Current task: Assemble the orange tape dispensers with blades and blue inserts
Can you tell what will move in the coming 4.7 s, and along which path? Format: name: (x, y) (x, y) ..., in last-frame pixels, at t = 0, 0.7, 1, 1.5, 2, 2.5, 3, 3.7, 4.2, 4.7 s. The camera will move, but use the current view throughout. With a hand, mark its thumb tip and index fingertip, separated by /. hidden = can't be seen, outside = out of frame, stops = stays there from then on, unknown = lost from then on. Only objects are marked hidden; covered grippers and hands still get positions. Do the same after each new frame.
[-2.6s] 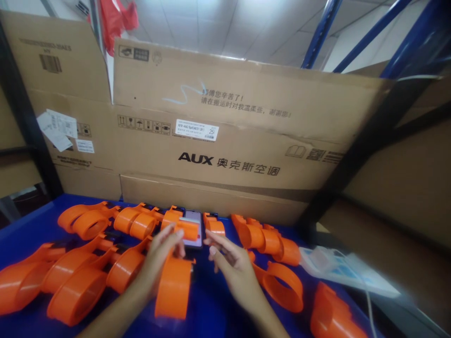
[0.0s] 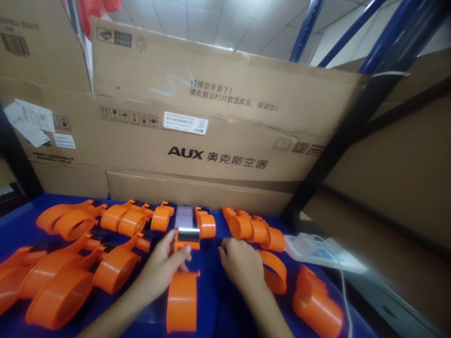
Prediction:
small blue end cap insert: hidden hidden hidden hidden hidden (208, 232) (202, 233) (195, 234) (193, 236) (202, 250)
left hand: (191, 243)/(189, 235) (192, 244)/(189, 234) (190, 241)/(189, 235) (191, 245)/(190, 237) (188, 238)/(188, 235) (188, 239)/(188, 234) (188, 238)/(188, 235) (185, 236)/(185, 235) (185, 235)/(185, 234) (200, 258)/(194, 228)
right hand: (224, 245)/(225, 247) (215, 253)/(215, 250) (215, 255)/(213, 252) (195, 273)/(194, 262) (204, 258)/(200, 250) (207, 234)/(205, 229) (202, 237)/(198, 227) (199, 245)/(195, 229) (198, 247)/(191, 227) (207, 237)/(198, 225)

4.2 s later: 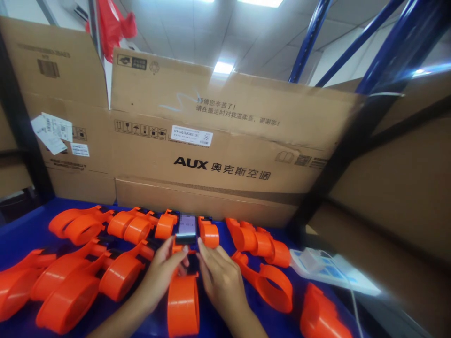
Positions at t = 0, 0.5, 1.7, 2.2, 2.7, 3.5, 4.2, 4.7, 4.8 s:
orange tape dispenser: (183, 292) (188, 303) (180, 298) (172, 279) (174, 280) (190, 273) (201, 267) (199, 272) (195, 271)
glossy black blade cover: (185, 240) (195, 253) hidden hidden hidden hidden hidden hidden hidden
small blue end cap insert: (197, 246) (205, 260) (187, 245) (165, 229) (163, 231) (172, 238) (180, 243) (178, 246) (176, 247)
left hand: (189, 245)/(189, 244) (203, 269)/(198, 238) (188, 243)/(196, 245) (167, 228)/(182, 231) (165, 232)/(183, 232) unknown
right hand: (201, 257)/(194, 237) (210, 248)/(201, 235) (209, 243)/(198, 246) (185, 291)/(185, 293) (216, 239)/(219, 249) (209, 247)/(204, 244) (206, 254)/(205, 239) (205, 259)/(205, 235) (203, 263)/(203, 235)

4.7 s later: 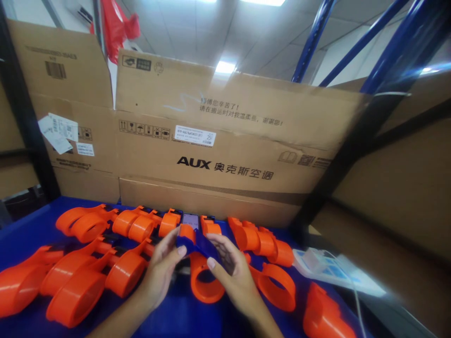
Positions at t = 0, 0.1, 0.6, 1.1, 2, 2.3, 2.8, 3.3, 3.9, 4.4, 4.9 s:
orange tape dispenser: (203, 269) (199, 268) (191, 240) (188, 241) (193, 258) (222, 229) (236, 232) (234, 233) (231, 236) stops
glossy black blade cover: hidden hidden hidden hidden (163, 224) (199, 202) hidden hidden hidden hidden hidden
small blue end cap insert: (183, 244) (180, 245) hidden hidden hidden (208, 203) hidden hidden hidden hidden hidden
long blue plastic insert: (205, 246) (204, 248) (199, 258) (197, 258) hidden hidden hidden hidden hidden hidden hidden
left hand: (185, 244)/(184, 227) (183, 245)/(183, 226) (190, 252)/(185, 227) (187, 250)/(183, 234) (172, 224)/(178, 223) (171, 226)/(183, 226) (184, 235)/(189, 242) (189, 241)/(192, 248) (191, 241)/(192, 248) (192, 244)/(195, 253) (192, 245)/(195, 253)
right hand: (209, 257)/(209, 234) (207, 261)/(207, 234) (202, 268)/(202, 242) (200, 269)/(201, 242) (202, 289)/(205, 243) (232, 242)/(233, 229) (237, 229)/(247, 220) (233, 233)/(242, 220) (245, 243)/(250, 238) (253, 268)/(257, 251) (263, 262)/(261, 260)

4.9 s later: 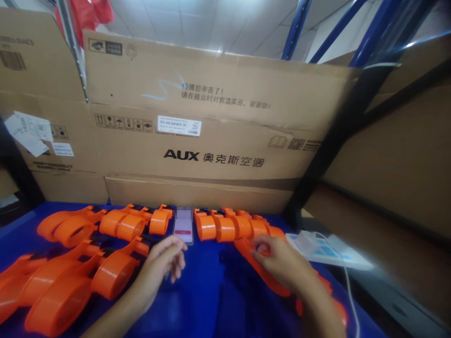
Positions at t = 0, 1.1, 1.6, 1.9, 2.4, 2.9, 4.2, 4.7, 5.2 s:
orange tape dispenser: (261, 268) (166, 256) (155, 261) (153, 257) (153, 256) (154, 258) (167, 286) (171, 282) (160, 286)
silver metal blade: hidden hidden hidden hidden hidden (189, 266) (207, 229) (204, 232) (205, 236)
left hand: (182, 240)/(185, 248) (169, 230)/(168, 222) (159, 227)/(164, 236) (157, 225)/(161, 233) (159, 224)/(163, 235) (164, 226)/(165, 234) (178, 235)/(180, 238) stops
right hand: (255, 250)/(253, 248) (200, 250)/(190, 247) (187, 266)/(185, 270) (196, 265)/(193, 268) (193, 265)/(191, 270) (194, 266)/(192, 270) (212, 231)/(211, 231) (205, 235)/(204, 240) (209, 238)/(209, 245)

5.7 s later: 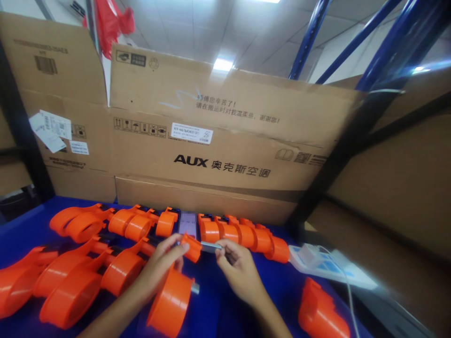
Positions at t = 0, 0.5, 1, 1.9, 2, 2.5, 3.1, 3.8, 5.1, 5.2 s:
orange tape dispenser: (173, 291) (177, 293) (185, 284) (185, 294) (185, 294) (168, 272) (177, 283) (185, 290) (188, 299) (188, 300)
silver metal blade: (211, 246) (211, 243) (202, 231) (198, 237) (196, 235) (180, 221) (187, 228) (192, 234) hidden hidden
glossy black blade cover: hidden hidden hidden hidden hidden hidden (191, 259) (214, 247) (199, 250) (198, 250)
left hand: (188, 242)/(186, 248) (190, 243)/(192, 242) (188, 239)/(189, 240) (194, 246)/(198, 244) (194, 246)/(197, 244) (173, 229)/(170, 245) (182, 237)/(181, 245) (189, 243)/(191, 245) unknown
right hand: (215, 246)/(217, 257) (213, 245)/(214, 258) (218, 240)/(215, 235) (211, 248)/(207, 242) (210, 249)/(206, 241) (190, 282)/(173, 267) (195, 273)/(187, 272) (211, 251)/(208, 248) (206, 261)/(200, 242) (207, 262)/(200, 240)

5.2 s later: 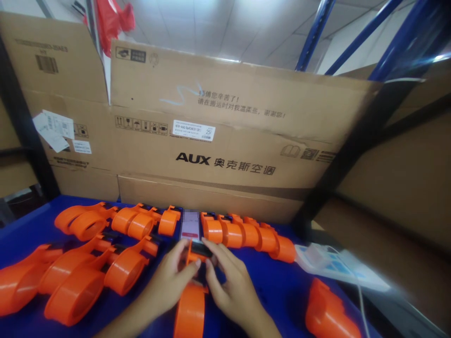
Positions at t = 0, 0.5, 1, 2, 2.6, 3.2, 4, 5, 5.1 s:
orange tape dispenser: (191, 300) (181, 289) (185, 295) (186, 292) (187, 294) (188, 297) (189, 296) (190, 311) (187, 309)
glossy black blade cover: (201, 249) (190, 237) (193, 241) (192, 240) (193, 242) (193, 242) (192, 241) (198, 257) (197, 260)
small blue end cap insert: hidden hidden hidden (223, 253) (220, 249) (206, 247) (204, 247) (208, 267) (203, 261)
left hand: (202, 260)/(199, 245) (190, 243)/(189, 245) (194, 248)/(194, 247) (193, 246)/(194, 246) (195, 246)/(196, 243) (196, 248)/(195, 246) (195, 248)/(194, 245) (210, 279)/(207, 242) (209, 272)/(211, 249)
right hand: (210, 262)/(202, 239) (235, 255)/(238, 260) (227, 259)/(234, 257) (216, 245)/(221, 246) (219, 248)/(213, 241) (211, 258)/(205, 237) (209, 260)/(205, 235) (210, 253)/(205, 238) (205, 255)/(205, 241)

